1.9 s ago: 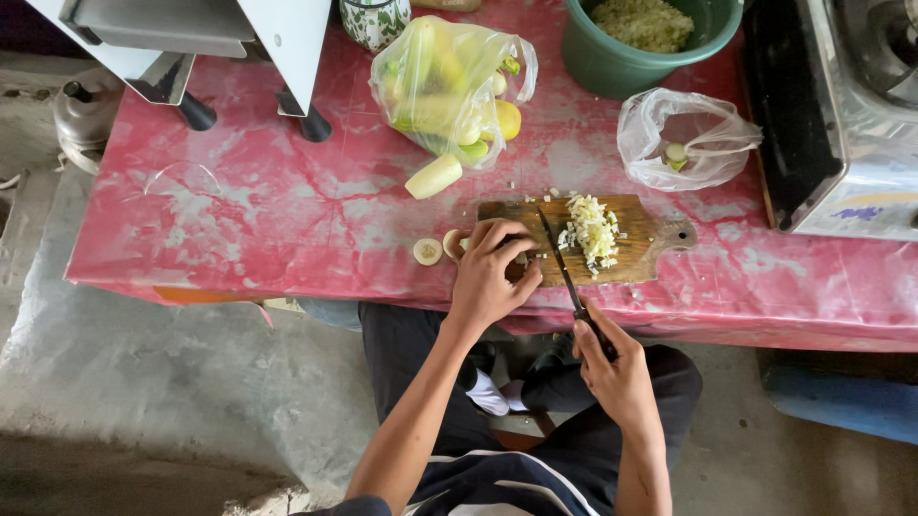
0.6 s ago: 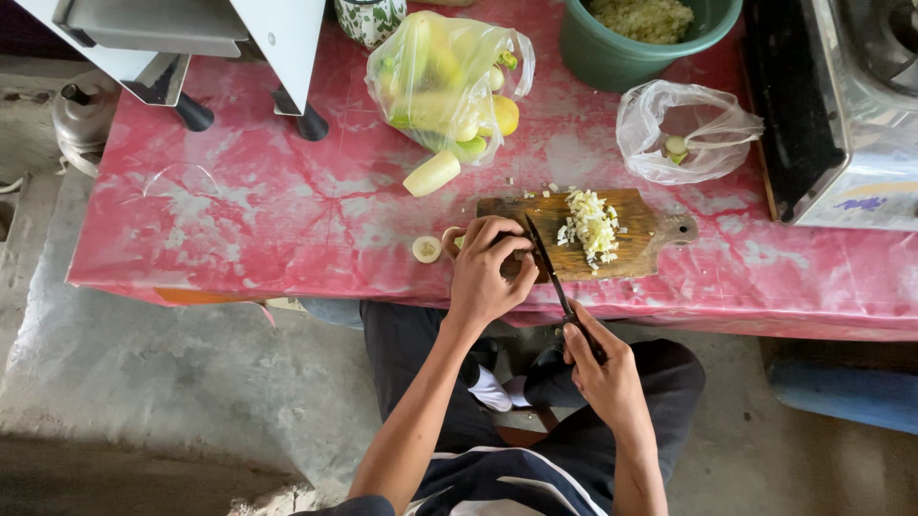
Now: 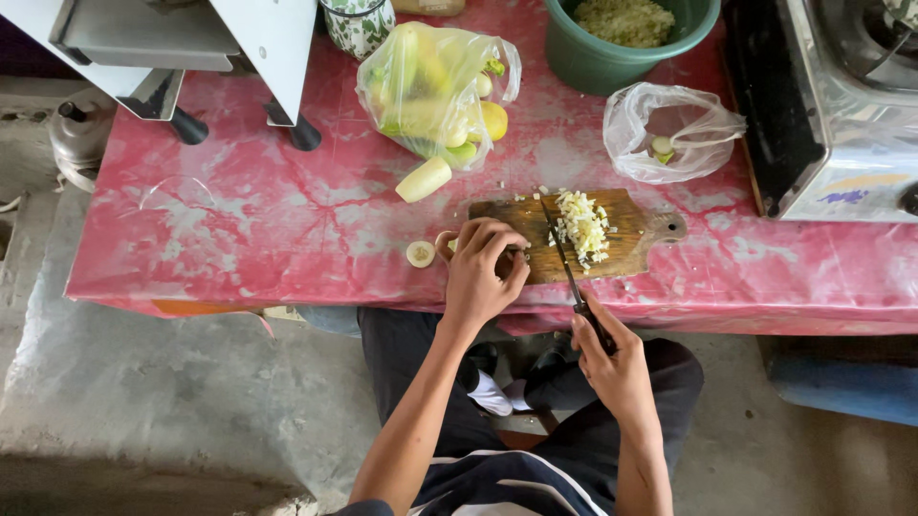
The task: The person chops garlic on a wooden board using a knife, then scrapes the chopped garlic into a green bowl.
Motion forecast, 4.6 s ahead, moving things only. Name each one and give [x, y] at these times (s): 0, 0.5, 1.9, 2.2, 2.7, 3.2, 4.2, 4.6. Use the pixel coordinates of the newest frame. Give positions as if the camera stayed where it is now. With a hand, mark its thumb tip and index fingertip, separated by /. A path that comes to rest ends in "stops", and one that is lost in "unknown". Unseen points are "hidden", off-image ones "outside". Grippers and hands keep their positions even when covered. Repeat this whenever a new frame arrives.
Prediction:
black-handled kitchen knife: [572, 281] [555, 288] [574, 287] [566, 287] [561, 289] stops
right hand: [576, 322]/[580, 291] [564, 328]/[563, 299] [583, 325]/[586, 298] [580, 327]/[577, 301] [577, 329]/[574, 303] [575, 335]/[575, 305] [572, 336]/[571, 306] [566, 334]/[565, 305]

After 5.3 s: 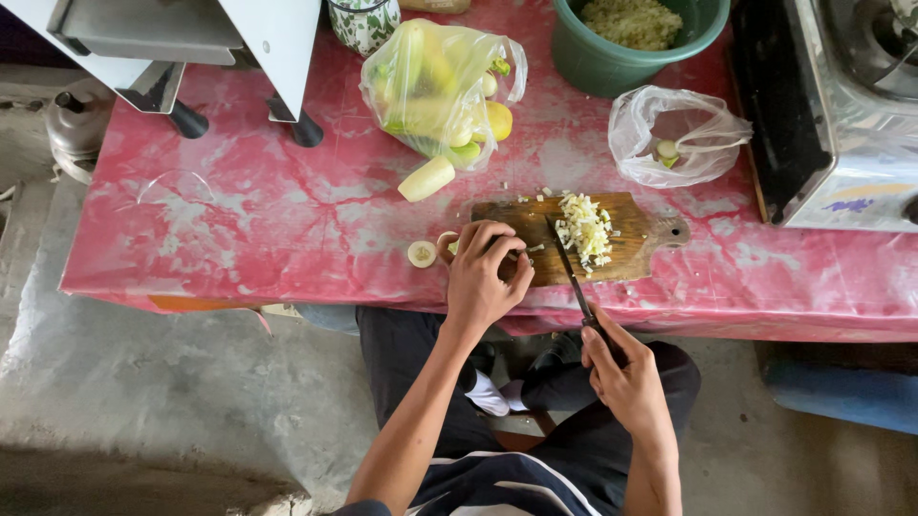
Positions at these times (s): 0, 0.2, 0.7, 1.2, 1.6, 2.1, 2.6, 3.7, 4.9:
right hand: [588, 334]/[588, 304] [580, 335]/[580, 308] [587, 336]/[586, 306] [580, 339]/[587, 305] [579, 337]/[582, 306] [585, 335]/[584, 308] [584, 340]/[582, 310] [580, 343]/[580, 312] [573, 345]/[581, 308]

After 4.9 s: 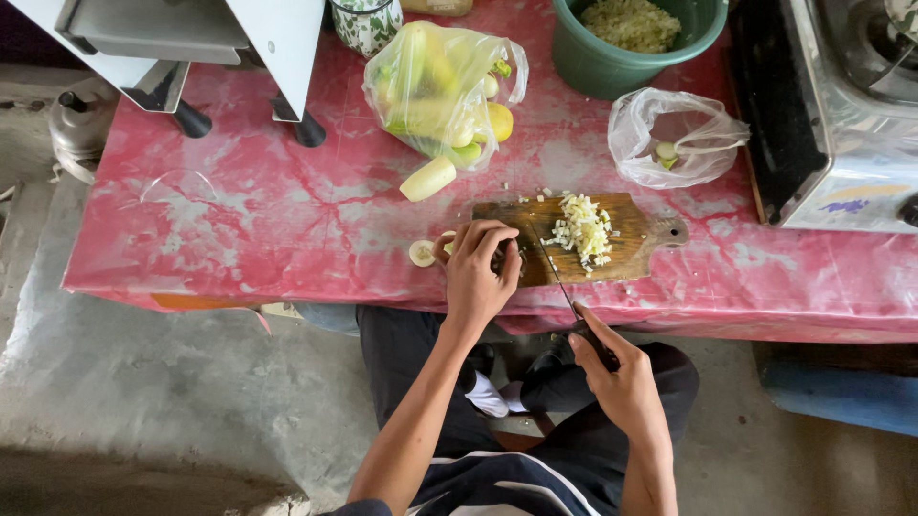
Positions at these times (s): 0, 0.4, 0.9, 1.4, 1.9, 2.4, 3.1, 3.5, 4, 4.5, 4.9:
left hand: [514, 244]/[513, 235] [507, 236]/[505, 222] [534, 261]/[528, 250] [535, 262]/[530, 263] [535, 264]/[530, 263] [510, 250]/[515, 238] [518, 251]/[520, 241] [526, 258]/[522, 249] stops
right hand: [572, 343]/[581, 307] [581, 349]/[578, 317] [591, 340]/[586, 309] [586, 339]/[584, 309] [597, 336]/[592, 307] [596, 340]/[591, 308] [597, 336]/[592, 305] [595, 339]/[592, 308] [580, 341]/[581, 314] [578, 346]/[581, 314] [571, 346]/[582, 309]

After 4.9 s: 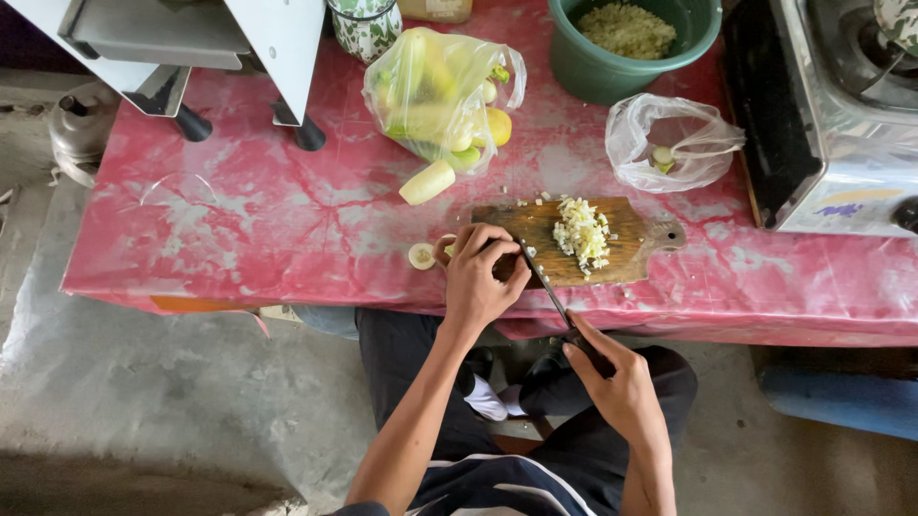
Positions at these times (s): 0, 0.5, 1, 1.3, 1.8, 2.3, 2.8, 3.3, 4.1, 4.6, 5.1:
black-handled kitchen knife: [559, 307] [556, 306] [567, 299] [579, 294] [565, 297] [562, 298] [558, 301] [557, 303] [564, 299] [569, 295] [572, 296]
left hand: [522, 260]/[515, 255] [489, 257]/[495, 246] [505, 255]/[503, 251] [512, 249]/[514, 245] [517, 260]/[514, 249] [519, 257]/[516, 250] [515, 257]/[512, 253] [515, 254]/[512, 250] [514, 258]/[514, 253] [518, 277]/[519, 261] [519, 273]/[518, 261]
right hand: [568, 350]/[578, 313] [575, 351]/[575, 319] [582, 343]/[581, 314] [593, 339]/[589, 309] [582, 344]/[578, 312] [575, 342]/[576, 315] [573, 343]/[572, 315] [573, 345]/[571, 318] [583, 344]/[577, 315] [584, 339]/[581, 312] [591, 343]/[586, 314]

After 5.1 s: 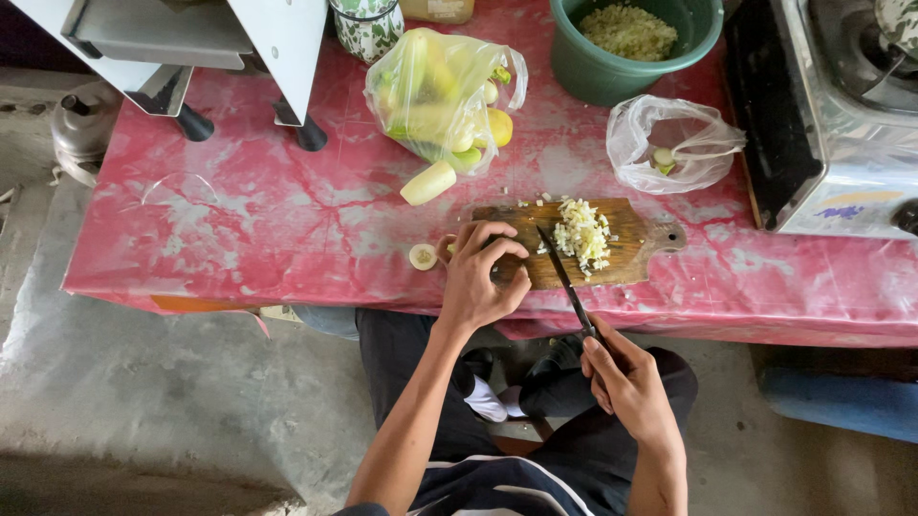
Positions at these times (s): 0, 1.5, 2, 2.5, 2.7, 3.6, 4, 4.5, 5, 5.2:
black-handled kitchen knife: [574, 297] [564, 298] [555, 301] [546, 309] [571, 298] [599, 299] [613, 302] [583, 317] [567, 305] [567, 304]
left hand: [520, 273]/[520, 261] [509, 257]/[515, 247] [496, 248]/[504, 235] [473, 250]/[489, 234] [475, 251]/[491, 237] [535, 244]/[507, 199] [537, 232]/[542, 212] [529, 264]/[534, 242] [525, 264]/[527, 248] [524, 265]/[528, 250]
right hand: [592, 343]/[587, 314] [582, 344]/[576, 315] [572, 346]/[569, 319] [573, 354]/[564, 324] [591, 343]/[584, 313] [612, 343]/[607, 313] [628, 353]/[621, 320] [590, 354]/[584, 322] [578, 346]/[573, 318] [578, 346]/[573, 318]

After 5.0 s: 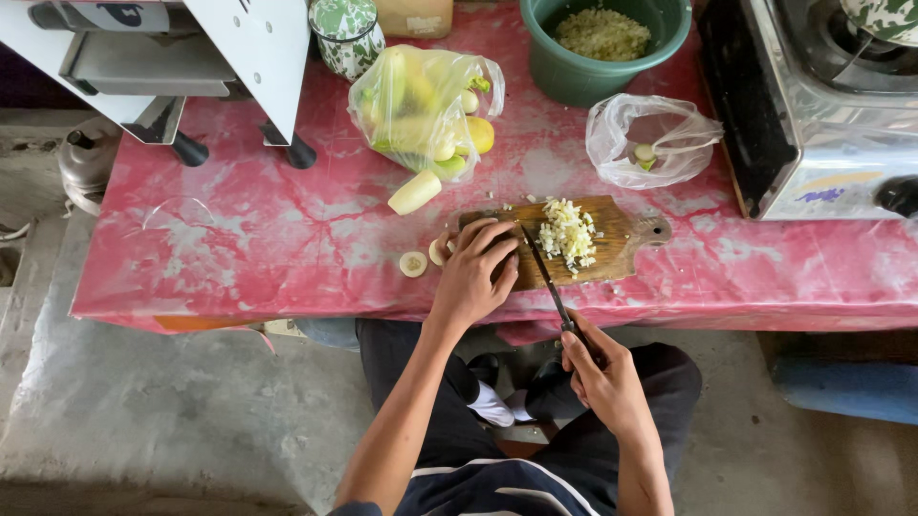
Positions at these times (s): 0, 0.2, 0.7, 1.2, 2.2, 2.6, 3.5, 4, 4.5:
black-handled kitchen knife: [556, 298] [556, 297] [559, 296] [556, 294] [575, 308] [577, 303] [733, 128] [659, 65] [666, 17]
wooden cutting board: [554, 244] [554, 244] [554, 244] [554, 244] [554, 244] [561, 246] [569, 90] [588, 49] [592, 46]
pile of chopped garlic: [567, 232] [567, 232] [567, 232] [567, 232] [567, 232] [567, 232] [574, 77] [589, 32] hidden
left hand: [512, 261]/[513, 246] [511, 262]/[514, 247] [512, 262]/[515, 246] [511, 261]/[515, 244] [517, 266]/[521, 249] [518, 304]/[507, 216] [502, 152]/[486, 62] [537, 87]/[514, 11] [541, 81]/[517, 0]
right hand: [568, 338]/[564, 311] [568, 337]/[564, 311] [570, 336]/[567, 311] [568, 333]/[564, 308] [579, 339]/[587, 308] [588, 344]/[581, 317] [757, 168]/[737, 161] [696, 85]/[685, 114] [680, 16]/[708, 62]

